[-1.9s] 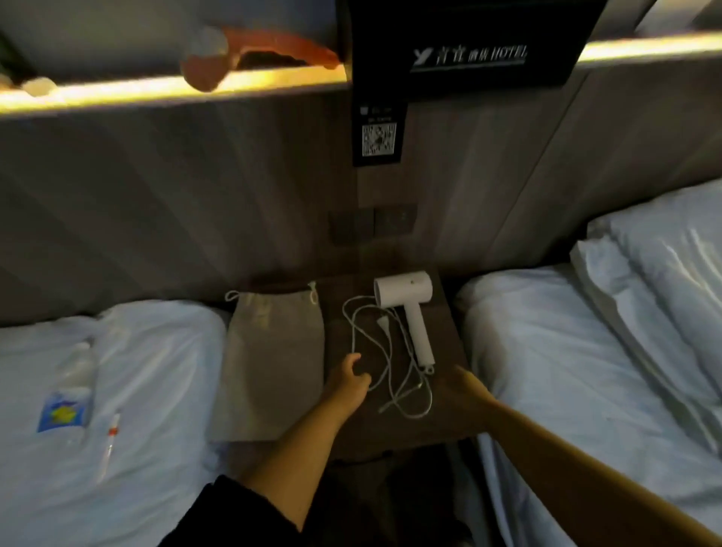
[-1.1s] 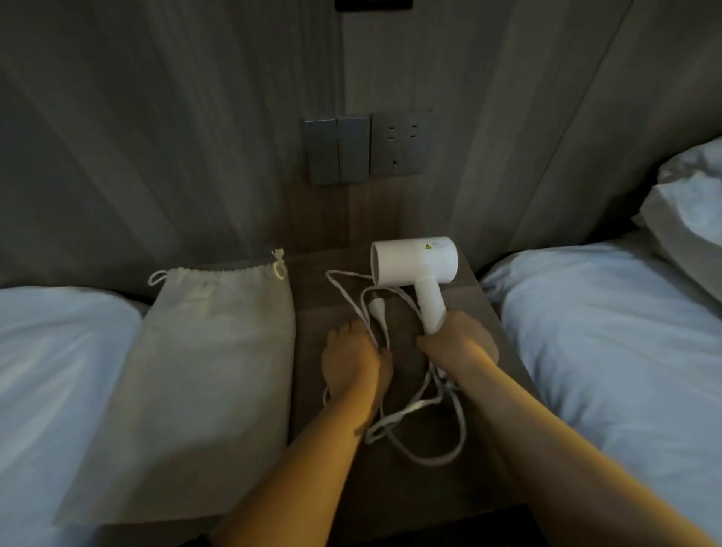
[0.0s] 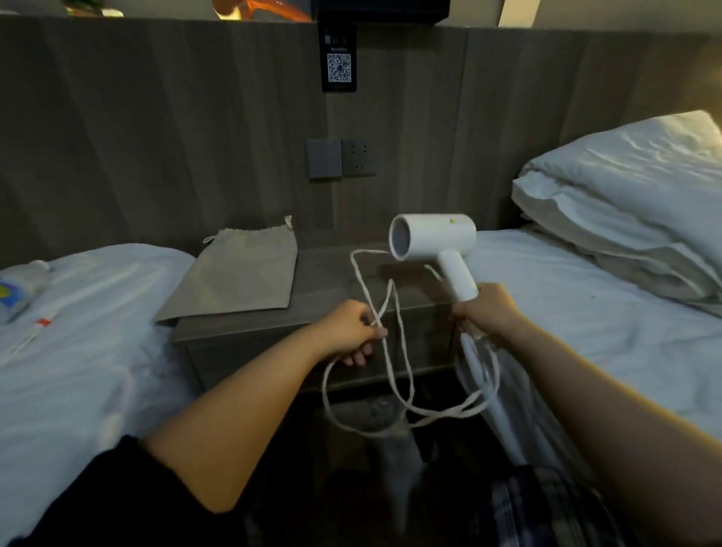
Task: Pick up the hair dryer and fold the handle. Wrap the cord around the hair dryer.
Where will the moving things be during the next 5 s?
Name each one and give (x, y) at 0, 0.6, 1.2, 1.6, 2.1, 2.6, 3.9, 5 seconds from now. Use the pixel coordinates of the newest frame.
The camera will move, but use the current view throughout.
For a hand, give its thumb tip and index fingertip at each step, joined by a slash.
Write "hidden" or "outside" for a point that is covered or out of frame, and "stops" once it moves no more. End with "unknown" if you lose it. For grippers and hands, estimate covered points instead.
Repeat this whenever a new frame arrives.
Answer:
white folding hair dryer with cord: (442, 248) (494, 193) (394, 248) (363, 321) (363, 320) (365, 306) (409, 351) (396, 296)
left hand: (383, 329)/(378, 334) (364, 355)/(362, 341) (338, 231)/(362, 238) (363, 310)/(349, 292) (367, 313)/(348, 283) (371, 292)/(344, 273) (392, 386)/(401, 329) (371, 298)/(384, 305)
right hand: (455, 318)/(459, 310) (495, 285)/(505, 268) (454, 312)/(450, 296) (412, 337)/(413, 324) (395, 330)/(419, 345) (402, 304)/(418, 335) (406, 336)/(432, 331) (435, 297)/(436, 297)

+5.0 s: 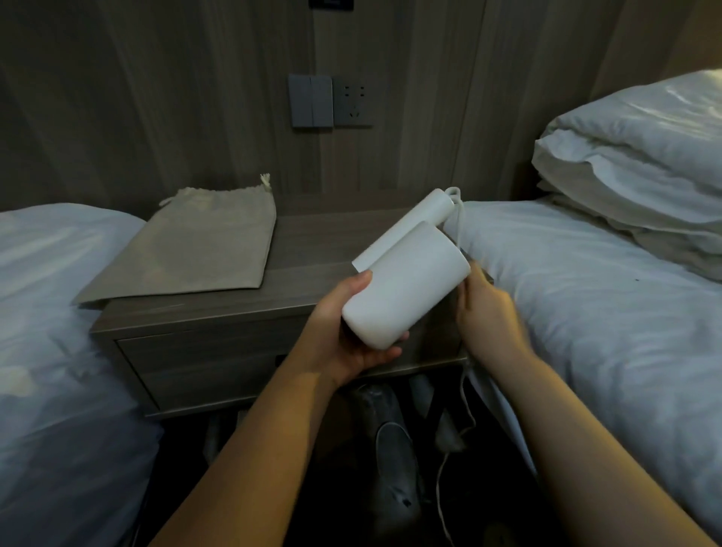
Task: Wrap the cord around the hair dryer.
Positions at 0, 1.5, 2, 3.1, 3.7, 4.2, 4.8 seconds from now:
white folding hair dryer with cord: (404, 274) (428, 324) (427, 337) (402, 344) (369, 319) (417, 354) (387, 294)
left hand: (374, 276)/(389, 286) (428, 343)/(413, 304) (414, 352)/(407, 311) (398, 329)/(397, 335) (358, 297)/(358, 312) (410, 335)/(414, 357) (365, 266)/(378, 283)
right hand: (456, 277)/(455, 276) (441, 296)/(425, 296) (442, 328)/(438, 292) (408, 323)/(425, 287) (466, 281)/(472, 275) (457, 299)/(463, 299) (434, 314)/(442, 339)

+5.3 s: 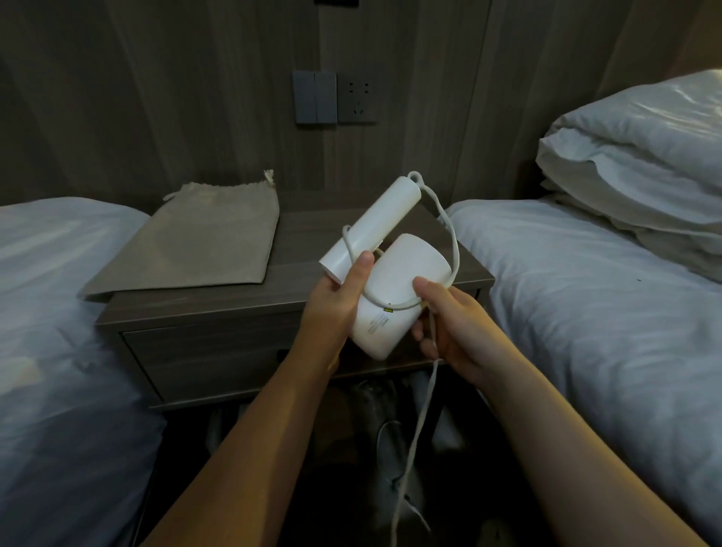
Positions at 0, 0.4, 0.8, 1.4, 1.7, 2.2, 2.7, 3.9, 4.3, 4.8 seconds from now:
white folding hair dryer with cord: (390, 279) (389, 280) (392, 284) (381, 287) (381, 312) (398, 370) (399, 379) (410, 362) (397, 373) (395, 352)
left hand: (369, 252)/(375, 257) (363, 260)/(367, 254) (383, 282)/(366, 268) (392, 290)/(359, 260) (389, 315)/(371, 275) (411, 383)/(412, 339) (412, 388)/(418, 346) (416, 366)/(406, 287) (397, 357)/(395, 318) (394, 332)/(400, 299)
right hand: (409, 279)/(405, 296) (420, 272)/(431, 320) (417, 287)/(447, 325) (426, 342)/(430, 348) (411, 319)/(431, 312) (420, 323)/(412, 301) (411, 327)/(397, 318) (419, 303)/(407, 306) (426, 320)/(429, 329) (439, 326)/(462, 343)

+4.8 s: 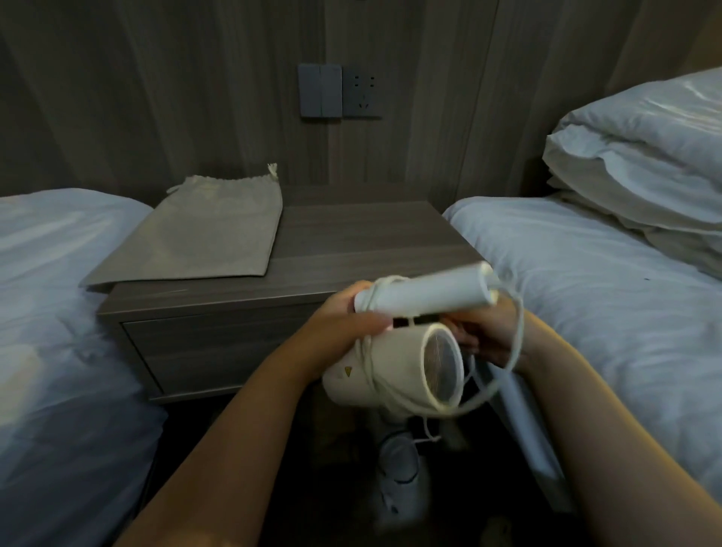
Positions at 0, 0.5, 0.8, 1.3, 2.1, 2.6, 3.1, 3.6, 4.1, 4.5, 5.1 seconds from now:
white folding hair dryer with cord: (398, 346) (375, 292) (367, 283) (365, 286) (379, 315) (386, 364) (398, 392) (403, 392) (407, 371) (388, 313) (355, 281)
left hand: (397, 326)/(403, 293) (357, 263)/(359, 265) (345, 255)/(342, 262) (335, 252)/(326, 262) (382, 286)/(354, 271) (398, 326)/(384, 315) (411, 346)/(408, 343) (425, 362)/(415, 334) (405, 321)/(413, 311) (359, 274)/(377, 291) (314, 244)/(309, 254)
right hand: (443, 320)/(466, 338) (433, 311)/(422, 314) (422, 293)/(408, 312) (389, 317)/(379, 307) (398, 338)/(409, 344) (453, 337)/(463, 331) (421, 332)/(435, 362) (420, 321)/(445, 368) (450, 334)/(432, 321) (426, 318)/(423, 317) (409, 323)/(417, 345)

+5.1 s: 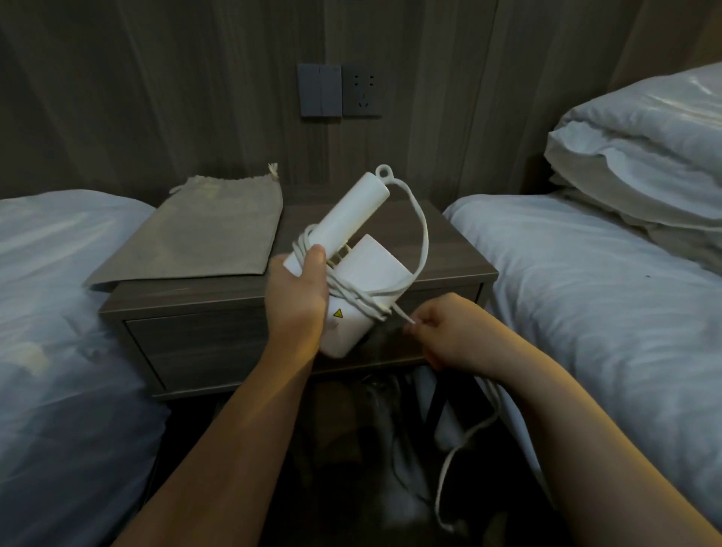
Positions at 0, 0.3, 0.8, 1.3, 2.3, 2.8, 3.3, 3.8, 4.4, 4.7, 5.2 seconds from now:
white folding hair dryer with cord: (352, 280) (350, 276) (377, 344) (391, 381) (400, 385) (406, 370) (372, 296) (356, 284) (347, 277) (353, 280) (362, 289)
left hand: (311, 243)/(306, 252) (327, 240)/(305, 241) (388, 301)/(373, 294) (409, 332)/(402, 326) (428, 359)/(411, 332) (415, 330)/(416, 309) (342, 259)/(359, 277) (327, 254)/(346, 270) (313, 247)/(321, 265) (328, 243)/(311, 245) (361, 259)/(326, 237)
right hand: (406, 321)/(414, 343) (406, 333)/(401, 345) (387, 353)/(426, 337) (437, 341)/(468, 330) (409, 315)/(450, 348) (433, 305)/(430, 315) (425, 286)/(426, 318) (387, 294)/(409, 266) (408, 293)/(404, 280) (398, 316)/(421, 341) (422, 317)/(408, 321)

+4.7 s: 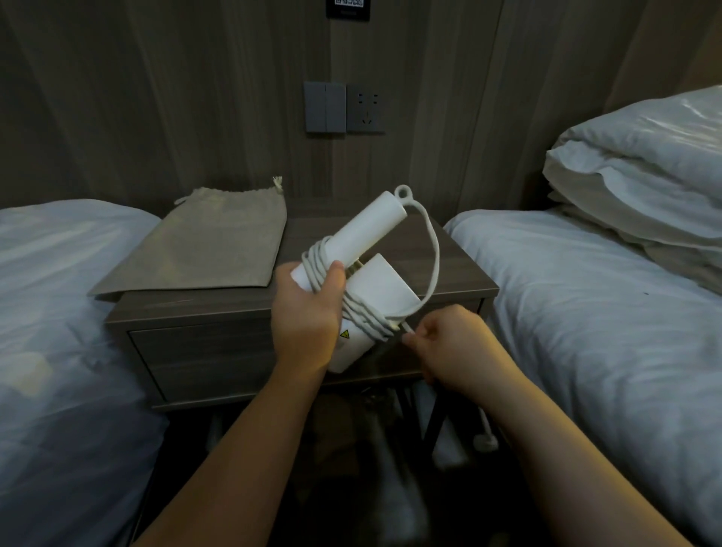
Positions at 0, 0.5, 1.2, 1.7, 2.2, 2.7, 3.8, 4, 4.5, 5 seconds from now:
white folding hair dryer with cord: (357, 294) (366, 303) (401, 374) (400, 375) (389, 367) (380, 359) (381, 353) (384, 353) (389, 335) (380, 319)
left hand: (334, 258)/(316, 259) (365, 274)/(331, 252) (402, 319)/(392, 324) (398, 317)/(387, 328) (386, 315)/(368, 322) (377, 306)/(360, 317) (376, 300)/(367, 318) (373, 303)/(369, 320) (376, 299)/(403, 324) (361, 283)/(391, 301)
right hand: (401, 330)/(423, 356) (425, 332)/(411, 336) (445, 294)/(431, 296) (423, 327)/(421, 324) (408, 417)/(388, 328) (388, 404)/(376, 319) (388, 371)/(376, 324) (390, 363)/(378, 327) (439, 270)/(446, 222) (425, 290)/(400, 291)

